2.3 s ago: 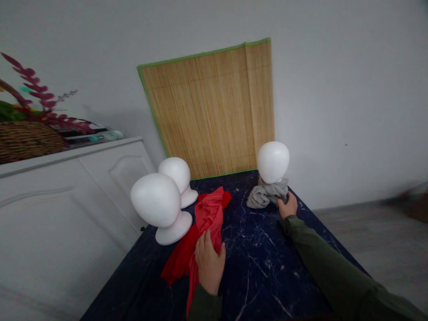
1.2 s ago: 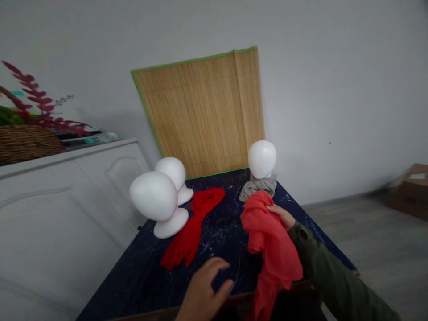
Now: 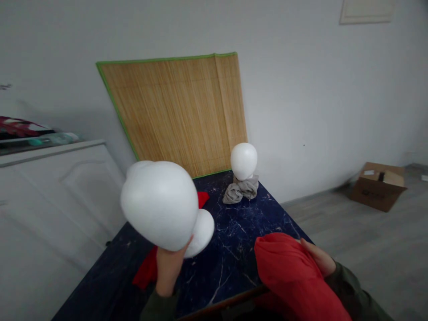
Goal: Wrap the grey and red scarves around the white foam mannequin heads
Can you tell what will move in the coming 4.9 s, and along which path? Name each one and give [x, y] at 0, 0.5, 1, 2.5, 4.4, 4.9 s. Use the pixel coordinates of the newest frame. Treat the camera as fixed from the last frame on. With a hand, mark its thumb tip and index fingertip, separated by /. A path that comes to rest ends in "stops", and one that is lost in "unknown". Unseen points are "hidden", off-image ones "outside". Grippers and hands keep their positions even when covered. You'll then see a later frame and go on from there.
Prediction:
coral pink scarf: [292, 272] [283, 281] [253, 257] [252, 193] [164, 237] [208, 275]
white foam mannequin head: [164, 208] [206, 214] [204, 219] stops
left hand: [191, 235]/[174, 224] [216, 252]/[197, 240] [233, 258]/[230, 235] [166, 254]/[186, 239] [123, 228]/[133, 215] unknown
right hand: [300, 240]/[283, 245] [286, 244]/[284, 255] [267, 196]/[270, 208] [381, 120]/[382, 117] unknown

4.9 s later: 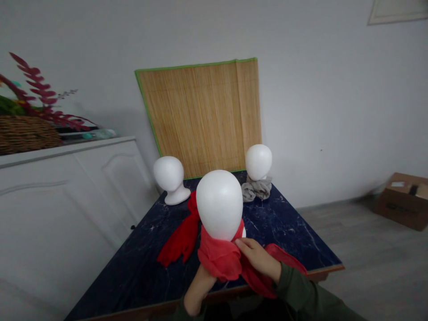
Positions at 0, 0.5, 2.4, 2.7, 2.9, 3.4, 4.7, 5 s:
coral pink scarf: [224, 257] [228, 254] hidden [269, 213] [273, 212] stops
bright red scarf: [183, 237] [183, 237] [197, 207] [198, 218] [210, 235] [232, 259] [274, 215] [233, 216]
white foam mannequin head: [220, 209] [220, 209] hidden [275, 175] [273, 171] stops
right hand: [235, 242]/[231, 252] [241, 256]/[234, 253] unknown

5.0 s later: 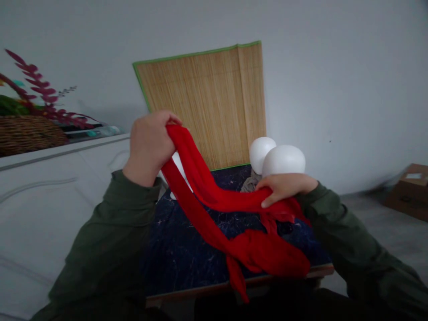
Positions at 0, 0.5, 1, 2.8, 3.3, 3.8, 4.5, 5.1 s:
bright red scarf: [237, 214] [258, 215] [242, 185] [280, 231] [275, 254] [270, 280] [275, 268] [268, 266]
white foam mannequin head: [178, 171] [178, 171] [178, 171] [171, 196] [203, 213] [201, 223] stops
left hand: [182, 133]/[184, 131] [189, 158]/[194, 155] [177, 127]/[178, 127] [197, 218]/[188, 210] [223, 237]/[196, 231] [219, 308]/[222, 286] [213, 247]/[221, 235] [242, 248]/[245, 232]
right hand: [263, 203]/[255, 193] [267, 137]/[257, 141] [271, 196]/[271, 181] [273, 227]/[269, 236] unknown

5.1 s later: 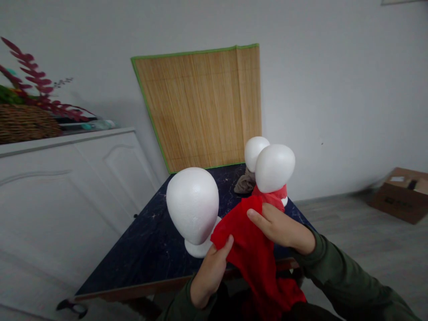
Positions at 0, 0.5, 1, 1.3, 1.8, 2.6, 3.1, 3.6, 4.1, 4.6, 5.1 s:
bright red scarf: [253, 250] [257, 251] [258, 256] [243, 207] [231, 184] [237, 222] [225, 230] [217, 256] [213, 251] stops
left hand: [231, 234]/[235, 222] [244, 242]/[252, 240] [220, 205]/[236, 204] [262, 157]/[272, 147] [145, 88]/[154, 95] [101, 178]/[122, 174] unknown
right hand: [246, 212]/[246, 220] [255, 207]/[262, 210] [286, 234]/[280, 224] [241, 292]/[226, 254] [268, 225]/[264, 222] [230, 198]/[230, 198] [227, 244]/[232, 218] [231, 246]/[231, 232] [221, 262]/[221, 245] [223, 272]/[220, 245] [230, 263]/[223, 253]

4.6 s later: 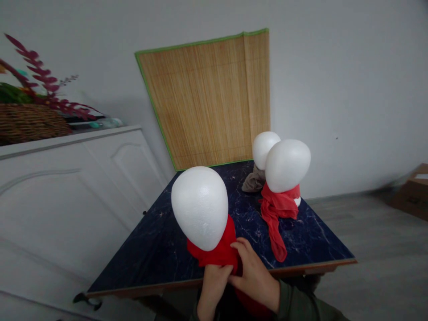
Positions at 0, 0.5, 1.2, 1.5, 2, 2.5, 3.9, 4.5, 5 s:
bright red scarf: [219, 252] [221, 253] [223, 254] [224, 249] [225, 253] [216, 252] [221, 259] [306, 273] [314, 265]
white foam mannequin head: [200, 209] [200, 209] [200, 209] [200, 209] [200, 209] [200, 209] [204, 209] [307, 204] [317, 205]
left hand: [227, 265]/[232, 256] [232, 261]/[227, 241] [215, 261]/[217, 246] [201, 261]/[202, 243] [192, 254]/[188, 245] [235, 262]/[242, 250] [212, 253]/[204, 234] [295, 263]/[278, 225] [305, 260]/[286, 224]
right hand: [233, 278]/[229, 248] [240, 268]/[232, 257] [250, 247]/[243, 242] [250, 228]/[244, 222] [236, 223]/[233, 217] [234, 226]/[228, 222] [235, 228]/[227, 226] [314, 234]/[306, 227] [328, 236]/[322, 233]

